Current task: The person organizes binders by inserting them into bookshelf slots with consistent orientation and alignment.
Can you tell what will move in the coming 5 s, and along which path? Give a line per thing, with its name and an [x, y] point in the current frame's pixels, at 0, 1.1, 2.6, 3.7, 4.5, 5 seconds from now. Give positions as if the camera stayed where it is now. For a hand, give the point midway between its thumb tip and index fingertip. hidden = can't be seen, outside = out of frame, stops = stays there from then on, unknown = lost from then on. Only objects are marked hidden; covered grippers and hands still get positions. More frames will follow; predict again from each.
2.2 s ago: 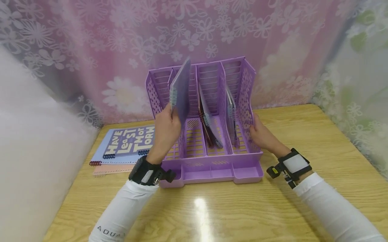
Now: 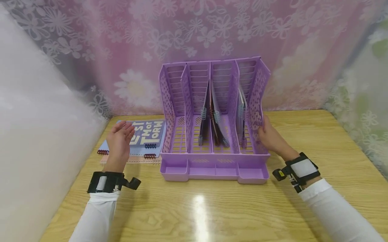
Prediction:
purple notebook with large white lettering: [142, 134] [142, 126] [113, 122] [198, 93] [204, 116] [202, 116]
left hand: [132, 123] [134, 136] [110, 127] [199, 108] [206, 117] [195, 119]

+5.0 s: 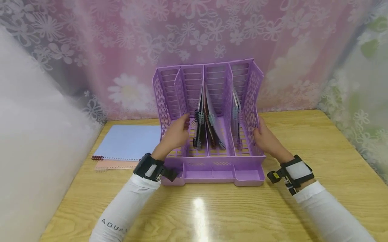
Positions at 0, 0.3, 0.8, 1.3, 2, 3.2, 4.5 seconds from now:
light blue binder with red rings: [129, 142] [129, 142] [129, 142] [129, 142] [133, 134] [122, 131] [111, 99]
left hand: [190, 122] [155, 120] [112, 157] [117, 165] [124, 149] [122, 131] [122, 116]

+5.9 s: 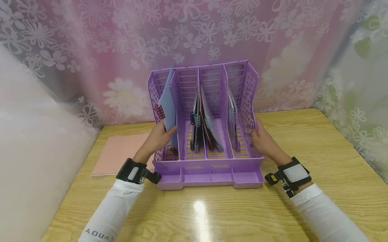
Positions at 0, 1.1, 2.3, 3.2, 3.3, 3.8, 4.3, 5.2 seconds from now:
pink binder with clear rings: [122, 153] [122, 153] [122, 153] [122, 137] [122, 137] [124, 138] [97, 136] [72, 108]
left hand: [178, 123] [109, 166] [123, 162] [127, 141] [128, 139] [130, 138] [108, 135] [104, 121]

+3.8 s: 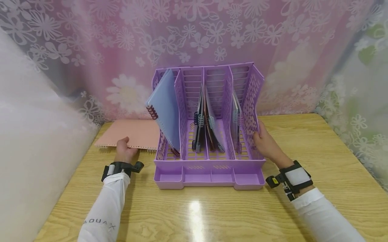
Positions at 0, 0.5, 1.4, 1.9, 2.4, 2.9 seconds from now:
pink binder with clear rings: [130, 134] [111, 130] [90, 101] [126, 98] [159, 91] hidden
left hand: [131, 136] [110, 131] [109, 116] [137, 114] [161, 107] unknown

